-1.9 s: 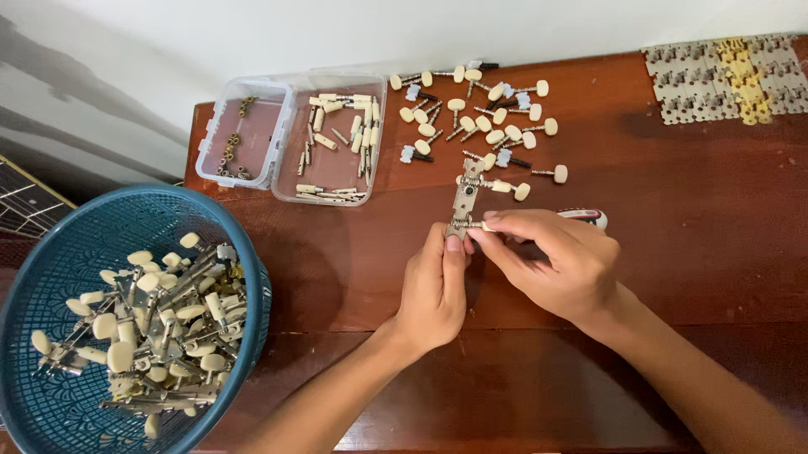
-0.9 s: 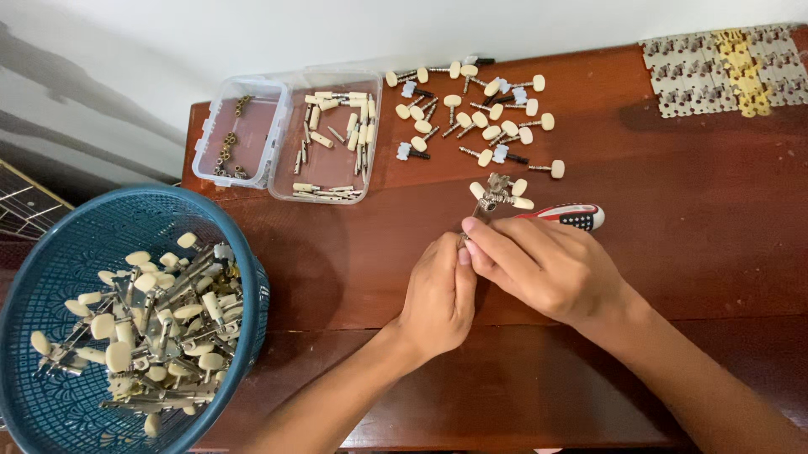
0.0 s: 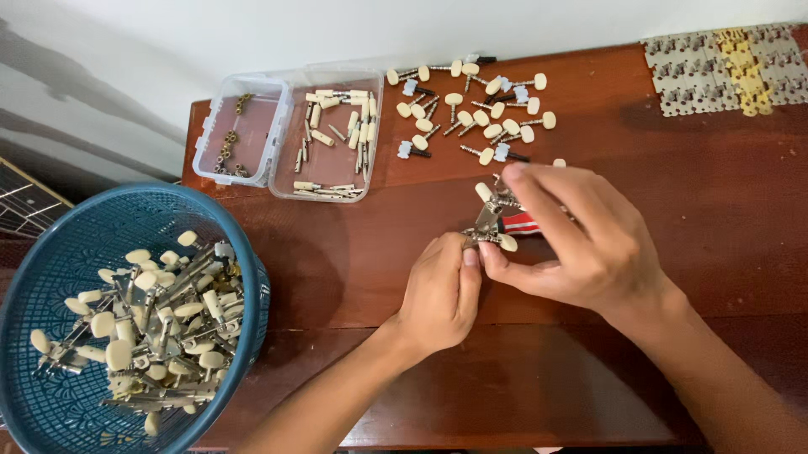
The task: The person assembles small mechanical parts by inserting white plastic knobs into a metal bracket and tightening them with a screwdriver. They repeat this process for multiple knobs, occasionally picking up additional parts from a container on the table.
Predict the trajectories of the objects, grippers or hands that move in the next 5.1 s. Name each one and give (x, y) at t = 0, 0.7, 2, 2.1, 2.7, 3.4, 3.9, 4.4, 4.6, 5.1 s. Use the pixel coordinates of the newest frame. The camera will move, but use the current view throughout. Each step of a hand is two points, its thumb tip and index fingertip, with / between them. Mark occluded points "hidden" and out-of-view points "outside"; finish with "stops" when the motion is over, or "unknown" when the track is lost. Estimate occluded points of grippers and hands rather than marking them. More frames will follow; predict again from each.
metal tuner bracket with white knobs: (489, 216) (501, 219) (483, 210) (482, 210) (494, 220) (497, 220) (485, 211) (484, 210) (483, 209) (461, 191)
left hand: (469, 255)/(473, 267) (479, 261)/(476, 274) (467, 253)/(471, 267) (467, 253)/(469, 267) (478, 260)/(472, 272) (480, 262)/(481, 272) (470, 249)/(482, 261) (469, 249)/(481, 261) (469, 247)/(481, 258) (453, 233)/(465, 241)
right hand: (481, 236)/(512, 173) (493, 240)/(508, 185) (488, 239)/(514, 193) (489, 239)/(515, 193) (486, 243)/(514, 179) (491, 239)/(518, 186) (494, 238)/(505, 171) (496, 231)/(506, 170) (494, 235)/(504, 170) (502, 227)/(506, 164)

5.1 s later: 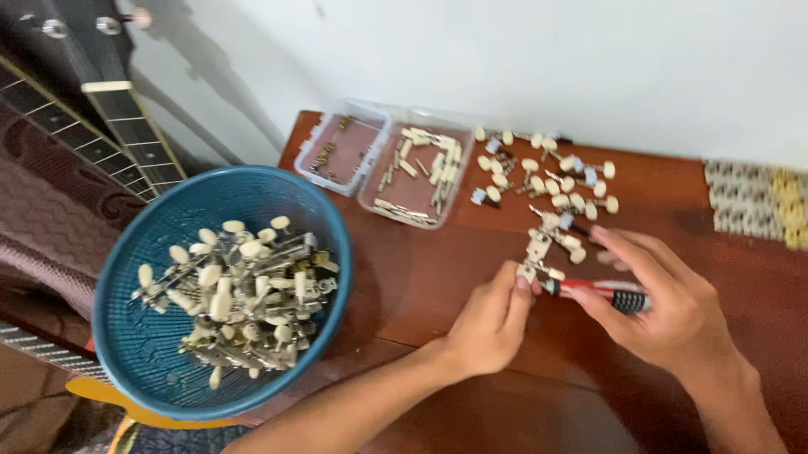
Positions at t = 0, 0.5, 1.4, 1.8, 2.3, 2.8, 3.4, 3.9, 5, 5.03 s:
metal tuner bracket with white knobs: (539, 247) (529, 240) (512, 250) (531, 246) (563, 267) (576, 276) (573, 270) (545, 242) (530, 229) (529, 232)
left hand: (524, 282)/(530, 292) (515, 281)/(523, 286) (492, 287)/(513, 286) (509, 276)/(514, 303) (529, 288)/(539, 321) (547, 295)/(548, 323) (548, 294)/(551, 316) (524, 267)/(530, 298) (510, 254)/(517, 265) (512, 254)/(518, 263)
right hand: (576, 287)/(596, 235) (555, 125)/(532, 132) (464, 170)/(467, 162) (560, 275)/(552, 261) (564, 288)/(557, 287) (570, 283)/(562, 283) (568, 288)/(562, 289) (595, 278)/(600, 264) (602, 254)/(606, 234) (592, 251)/(596, 232)

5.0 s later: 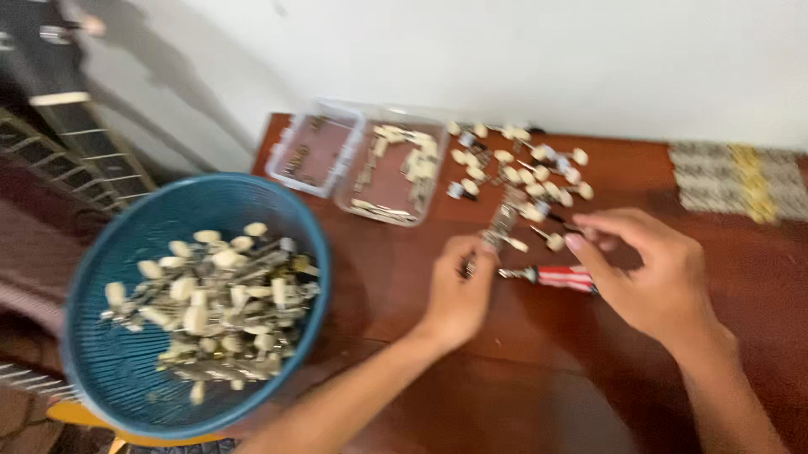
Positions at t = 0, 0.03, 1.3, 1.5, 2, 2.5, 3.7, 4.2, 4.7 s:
metal tuner bracket with white knobs: (504, 221) (504, 224) hidden hidden hidden hidden (492, 242) (489, 221) (494, 221)
small metal gear: hidden hidden hidden hidden hidden hidden hidden (511, 238) (498, 251)
right hand: (574, 241)/(577, 221) (564, 239)/(566, 220) (301, 191)/(297, 189) (300, 190)/(289, 198) (307, 188)/(302, 187) (303, 193)/(302, 193) (296, 156)/(319, 174) (518, 250)/(514, 238) (502, 255)/(500, 250)

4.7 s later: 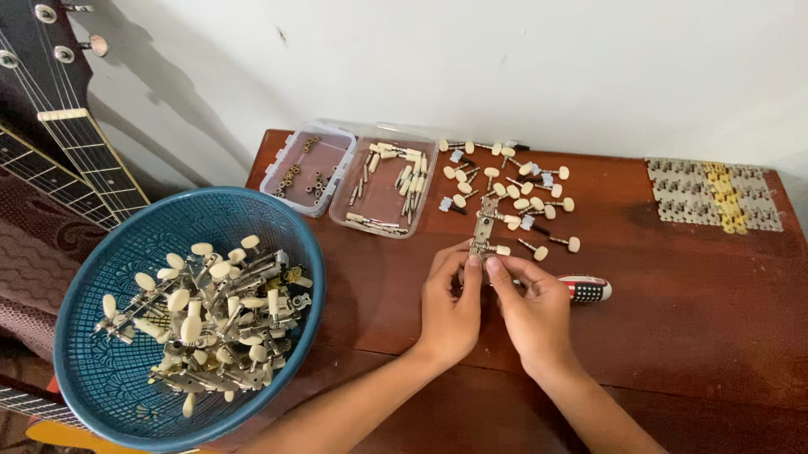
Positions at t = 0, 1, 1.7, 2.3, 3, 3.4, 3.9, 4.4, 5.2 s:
metal tuner bracket with white knobs: (484, 228) (488, 234) (493, 238) (492, 237) (472, 229) (476, 227) hidden hidden (474, 251)
small metal gear: (487, 257) (486, 257) (491, 263) (489, 261) (471, 248) (475, 249) hidden hidden hidden
left hand: (473, 258)/(485, 272) (479, 264)/(492, 271) (488, 273)/(494, 282) (487, 270)/(490, 283) (469, 259)/(481, 276) (475, 256)/(484, 271) (476, 261)/(481, 269) (472, 278)/(474, 275) (475, 263)/(486, 266)
right hand: (492, 261)/(489, 257) (488, 258)/(488, 261) (496, 265)/(496, 266) (491, 265)/(492, 265) (528, 252)/(522, 250) (504, 226)/(501, 214) (308, 185)/(308, 185) (313, 188)/(316, 181) (362, 182)/(368, 188)

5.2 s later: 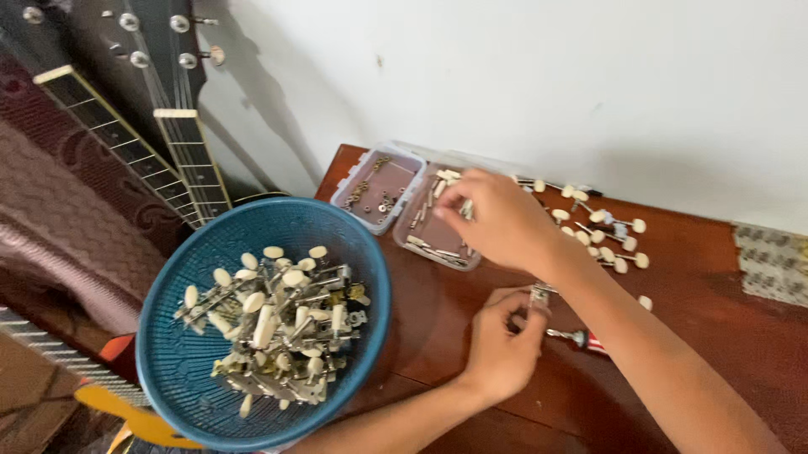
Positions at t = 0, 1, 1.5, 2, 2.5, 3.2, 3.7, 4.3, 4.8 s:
metal tuner bracket with white knobs: (539, 295) (555, 280) (557, 282) (559, 283) (553, 280) (545, 275) stops
stars-and-stripes screwdriver: (593, 343) (593, 343) (593, 343) (593, 343) (593, 343) (764, 349) (748, 350) (728, 346) (729, 346)
right hand: (437, 211)/(440, 216) (575, 308)/(564, 312) (571, 310)/(570, 315) (570, 312)/(565, 312) (587, 321)/(587, 313) (659, 342)/(690, 308) (640, 348)/(682, 323) (627, 345)/(668, 319) (627, 345)/(667, 319)

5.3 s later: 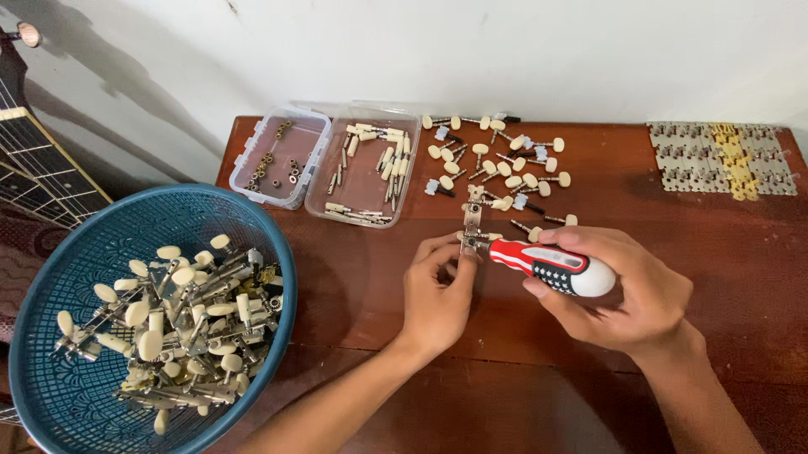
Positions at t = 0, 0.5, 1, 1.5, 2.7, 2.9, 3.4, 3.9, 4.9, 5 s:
stars-and-stripes screwdriver: (545, 264) (541, 263) (533, 259) stops
left hand: (468, 251)/(483, 260) (470, 253)/(484, 266) (465, 253)/(482, 275) (463, 253)/(479, 269) (462, 251)/(476, 258) (461, 253)/(477, 283) (461, 253)/(477, 270) (461, 253)/(477, 269) (460, 251)/(475, 261) (460, 250)/(475, 260)
right hand: (529, 279)/(565, 240) (523, 288)/(570, 248) (573, 307)/(576, 248) (569, 294)/(576, 247) (557, 296)/(564, 256) (591, 299)/(580, 252) (556, 308)/(574, 251) (586, 274)/(574, 244) (562, 285)/(566, 251) (555, 314)/(566, 248)

